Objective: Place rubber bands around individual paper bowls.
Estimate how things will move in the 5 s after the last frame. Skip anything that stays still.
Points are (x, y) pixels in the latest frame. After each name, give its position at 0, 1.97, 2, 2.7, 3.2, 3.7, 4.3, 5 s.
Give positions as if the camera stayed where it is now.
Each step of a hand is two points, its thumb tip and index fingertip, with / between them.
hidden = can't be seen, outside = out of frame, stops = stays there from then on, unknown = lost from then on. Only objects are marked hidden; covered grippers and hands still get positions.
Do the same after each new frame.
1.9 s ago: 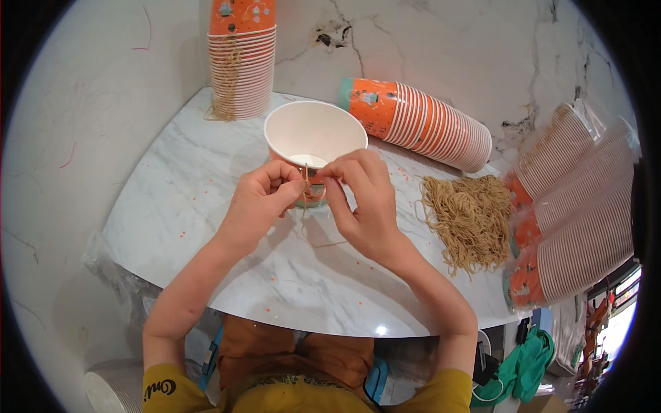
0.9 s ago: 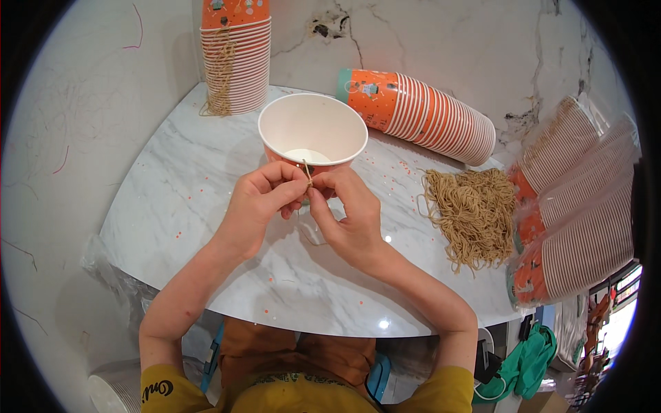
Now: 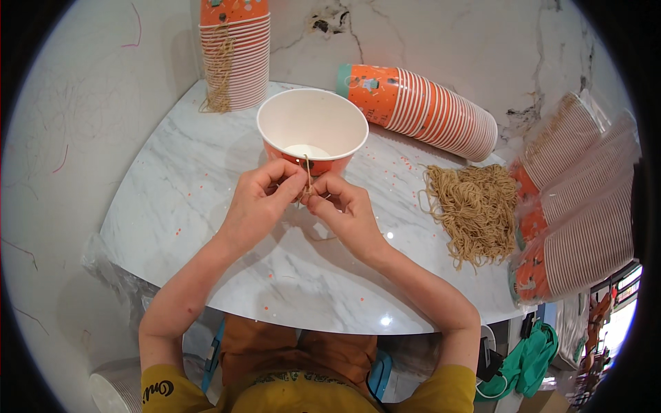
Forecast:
orange paper bowl with white inside: (312, 138) (309, 138) (309, 138) (308, 138) (332, 160) (331, 150) (370, 153) (376, 159)
tan twine string: (309, 188) (297, 211) (298, 210) (300, 213) (340, 253) (368, 143) (330, 179) (423, 129)
left hand: (301, 178)/(305, 183) (295, 169)/(295, 178) (296, 170)/(296, 178) (303, 206)/(302, 209) (284, 178)/(286, 186) (303, 213)/(319, 204) (297, 197)/(302, 171) (342, 190)/(357, 169)
right hand: (310, 200)/(308, 201) (291, 227)/(283, 219) (294, 226)/(284, 225) (299, 228)/(290, 229) (276, 299)/(276, 282) (375, 151)/(376, 147) (323, 187)/(308, 166) (440, 125)/(430, 115)

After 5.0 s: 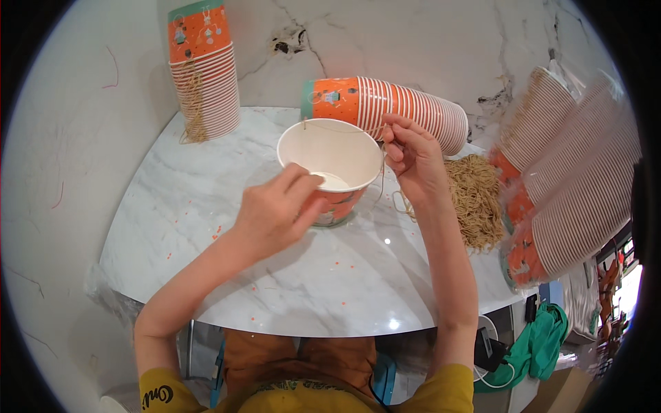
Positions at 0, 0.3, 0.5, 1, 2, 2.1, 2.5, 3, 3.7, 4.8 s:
orange paper bowl with white inside: (329, 168) (301, 161) (295, 157) (295, 157) (295, 157) (295, 157) (298, 157) (303, 162) (306, 165) (310, 173)
tan twine string: (380, 132) (344, 143) (318, 155) (353, 158) (340, 161) (340, 162) (341, 161) (344, 151) (346, 154) (347, 163)
left hand: (309, 202)/(318, 180) (263, 178)/(263, 164) (293, 204)/(297, 189) (302, 208)/(305, 213) (301, 228)/(302, 224) (297, 228)/(299, 222) (272, 187)/(283, 172) (298, 198)/(316, 185) (300, 202)/(317, 190) (297, 182)/(293, 182)
right hand: (397, 125)/(385, 117) (359, 144)/(345, 140) (334, 162)/(316, 158) (370, 144)/(357, 134) (317, 230)/(317, 217) (318, 229)/(320, 220) (325, 217)/(328, 215) (325, 214)/(328, 216) (322, 210)/(325, 214) (324, 209)/(328, 207)

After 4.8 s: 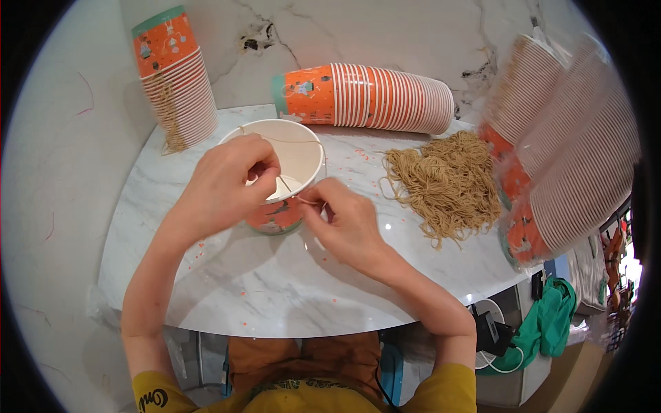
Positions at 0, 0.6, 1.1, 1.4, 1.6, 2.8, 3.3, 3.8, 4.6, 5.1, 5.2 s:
orange paper bowl with white inside: (276, 171) (270, 162) (249, 141) (229, 141) (226, 143) (226, 145) (223, 144) (224, 144) (228, 146) stops
tan twine string: (322, 155) (298, 180) (265, 149) (254, 148) (255, 151) (250, 161) (251, 164) (254, 156) (262, 153) (265, 152) (260, 157)
left hand: (271, 182)/(267, 182) (284, 223)/(284, 222) (262, 181)/(267, 186) (250, 182)/(256, 187) (248, 183)/(252, 189) (240, 176)/(248, 179) (236, 176)/(238, 178) (237, 181)/(237, 179) (242, 184)/(242, 182) stops
right hand: (304, 205)/(309, 203) (302, 221)/(305, 211) (268, 176)/(273, 170) (256, 180)/(257, 173) (256, 184)/(258, 177) (254, 194)/(256, 188) (250, 194)/(253, 190) (251, 184)/(250, 174) (249, 181)/(247, 181) (250, 185)/(255, 184) (249, 193)/(253, 190)

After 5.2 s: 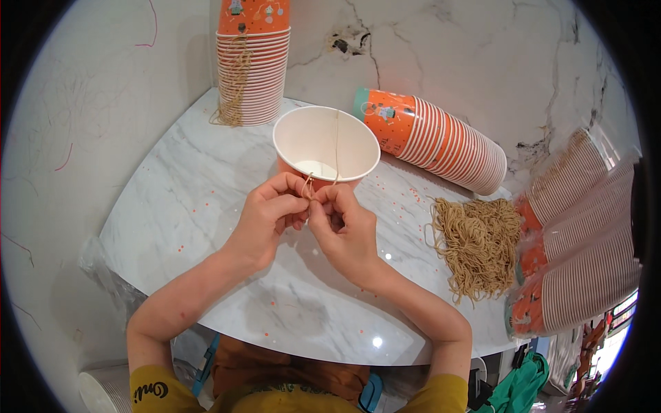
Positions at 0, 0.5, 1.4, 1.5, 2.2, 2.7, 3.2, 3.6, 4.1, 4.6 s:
orange paper bowl with white inside: (325, 153) (343, 160) (339, 155) (340, 156) (340, 157) (338, 163) stops
tan twine string: (337, 171) (336, 169) (353, 143) (354, 143) (352, 145) (344, 185) (343, 186) stops
left hand: (306, 195)/(306, 193) (307, 190)/(304, 193) (300, 193)/(310, 171) (301, 194)/(310, 173) (306, 198)/(306, 192) (318, 205)/(324, 206) (318, 210)/(322, 209) (322, 216)/(324, 208) (312, 211)/(313, 206) (320, 219)/(324, 213)
right hand: (313, 204)/(318, 202) (316, 201)/(321, 198) (320, 190)/(323, 184) (320, 190)/(324, 184) (327, 195)/(330, 189) (340, 216)/(339, 209) (335, 215)/(336, 208) (339, 215)/(342, 210) (338, 219)/(344, 214) (342, 221)/(345, 215)

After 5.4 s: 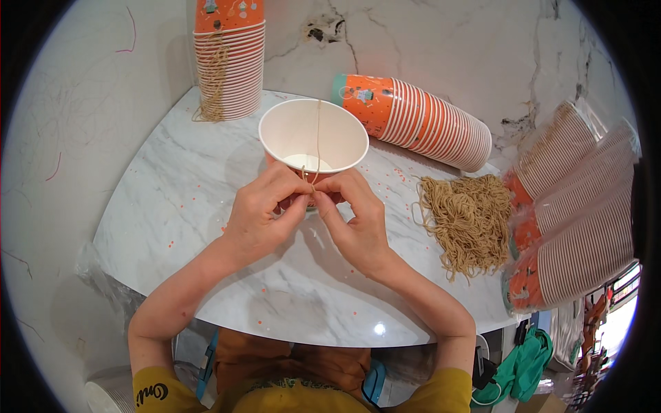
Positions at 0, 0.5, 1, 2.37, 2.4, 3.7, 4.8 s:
left hand: (301, 198)/(306, 193) (297, 197)/(298, 193) (297, 203)/(303, 188) (302, 193)/(305, 195) (302, 194)/(305, 195) (300, 195)/(305, 188) (293, 180)/(298, 172)

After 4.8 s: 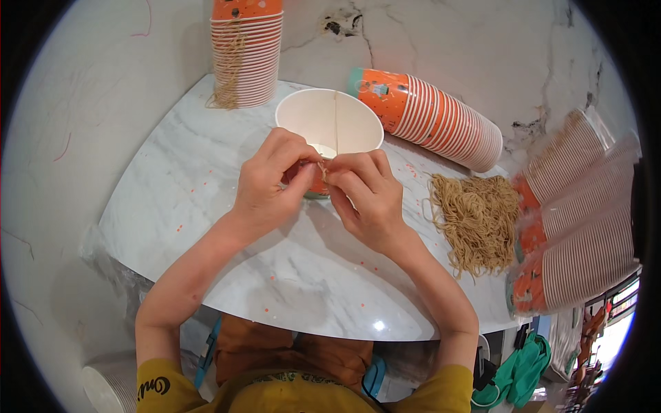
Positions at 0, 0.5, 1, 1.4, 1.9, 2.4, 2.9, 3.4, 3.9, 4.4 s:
orange paper bowl with white inside: (328, 136) (329, 139) (332, 143) (335, 144) (337, 144) (345, 140) (345, 142) (341, 147) (336, 150) (334, 143)
tan twine string: (330, 158) (326, 172) (318, 176) (317, 178) (319, 176) (354, 147) (353, 153) (353, 151) (349, 174) (358, 148)
left hand: (308, 167)/(313, 159) (298, 161)/(300, 155) (297, 155)/(295, 154) (299, 154)/(298, 152) (301, 154)/(301, 149) (315, 185)/(328, 171) (319, 190)/(322, 182) (318, 193)/(327, 182) (310, 190)/(320, 182) (316, 178)/(314, 189)
right hand: (333, 187)/(335, 180) (338, 190)/(339, 181) (335, 198)/(337, 193) (335, 204)/(336, 198) (336, 204)/(334, 198) (338, 196)/(341, 190) (339, 199)/(338, 187) (349, 190)/(348, 178) (369, 182)/(365, 173) (348, 193)/(348, 189)

